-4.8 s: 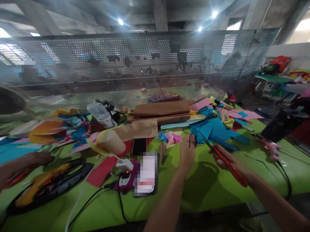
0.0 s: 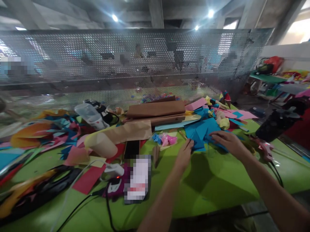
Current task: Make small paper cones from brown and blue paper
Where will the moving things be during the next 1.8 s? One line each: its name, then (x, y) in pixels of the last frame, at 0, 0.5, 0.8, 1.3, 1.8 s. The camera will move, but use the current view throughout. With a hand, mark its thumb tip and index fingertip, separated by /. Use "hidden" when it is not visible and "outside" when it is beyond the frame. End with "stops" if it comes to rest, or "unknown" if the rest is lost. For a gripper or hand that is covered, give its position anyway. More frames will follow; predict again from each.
left hand: (193, 141)/(193, 140) (193, 141)/(193, 141) (191, 140)/(191, 140) (193, 140)/(194, 144) (188, 138)/(188, 146)
right hand: (213, 135)/(209, 136) (200, 139)/(199, 142) (201, 143)/(198, 140) (198, 144)/(199, 139) (200, 144)/(200, 147)

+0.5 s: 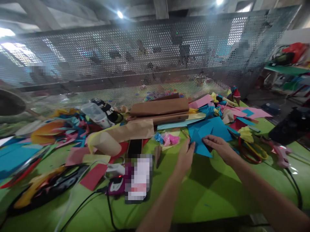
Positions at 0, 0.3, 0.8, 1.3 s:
left hand: (196, 142)/(196, 142) (194, 141)/(194, 141) (196, 142)/(197, 146) (191, 139)/(190, 148)

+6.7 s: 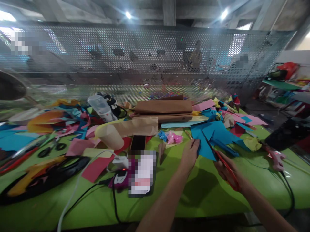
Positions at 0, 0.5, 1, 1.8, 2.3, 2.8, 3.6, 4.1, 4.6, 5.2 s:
red and yellow handled scissors: (222, 161) (222, 160) (222, 160) (223, 159) (246, 150) (249, 152) stops
left hand: (200, 138)/(200, 146) (201, 139)/(201, 145) (200, 140)/(200, 146) (203, 141)/(201, 148) (201, 139)/(200, 146) (200, 138)/(200, 144) (206, 146)/(205, 154) (206, 146)/(205, 147) (202, 140)/(199, 143) (202, 143)/(200, 145)

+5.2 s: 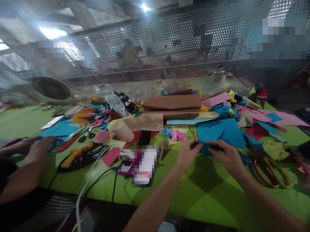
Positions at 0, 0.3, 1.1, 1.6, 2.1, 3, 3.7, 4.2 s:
small blue paper piece: (206, 149) (205, 149) (211, 150) (214, 156) (205, 146) (197, 149) (197, 150) (178, 145)
left hand: (203, 144)/(202, 147) (202, 143)/(200, 146) (207, 150)/(201, 156) (209, 154)/(205, 160) (202, 143)/(198, 152) (197, 139)/(195, 146) (195, 137)/(192, 143) (184, 134)/(184, 136)
right hand: (208, 149)/(206, 144) (207, 148)/(209, 150) (210, 145)/(211, 147) (212, 144)/(212, 147) (208, 147)/(211, 150) (203, 153)/(210, 162) stops

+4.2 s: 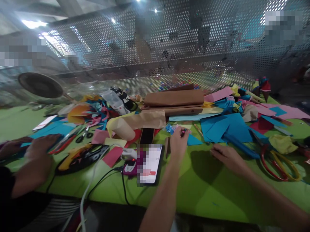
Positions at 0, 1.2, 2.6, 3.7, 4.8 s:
large blue paper sheet: (226, 128) (226, 128) (217, 131) (234, 190) (217, 184)
left hand: (189, 130)/(189, 132) (203, 144)/(202, 137) (201, 138)/(205, 137) (227, 228)/(235, 204) (220, 211)/(225, 204)
right hand: (210, 150)/(215, 158) (229, 140)/(227, 134) (240, 137)/(233, 126) (256, 206)/(249, 203) (256, 199)/(250, 195)

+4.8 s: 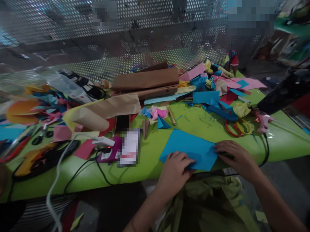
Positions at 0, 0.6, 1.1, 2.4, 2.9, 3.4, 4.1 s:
red and yellow handled scissors: (236, 126) (236, 126) (236, 126) hidden (229, 116) (209, 117) (208, 118)
large blue paper sheet: (190, 150) (195, 155) (202, 150) (175, 106) (179, 106) (167, 103) (168, 103)
left hand: (192, 169)/(196, 163) (182, 167)/(196, 166) (180, 165)/(186, 153) (175, 110)/(175, 107) (168, 109)/(167, 105) (157, 105)/(155, 102) (160, 106)/(157, 103)
right hand: (219, 154)/(214, 152) (225, 143)/(216, 140) (218, 144)/(215, 128) unknown

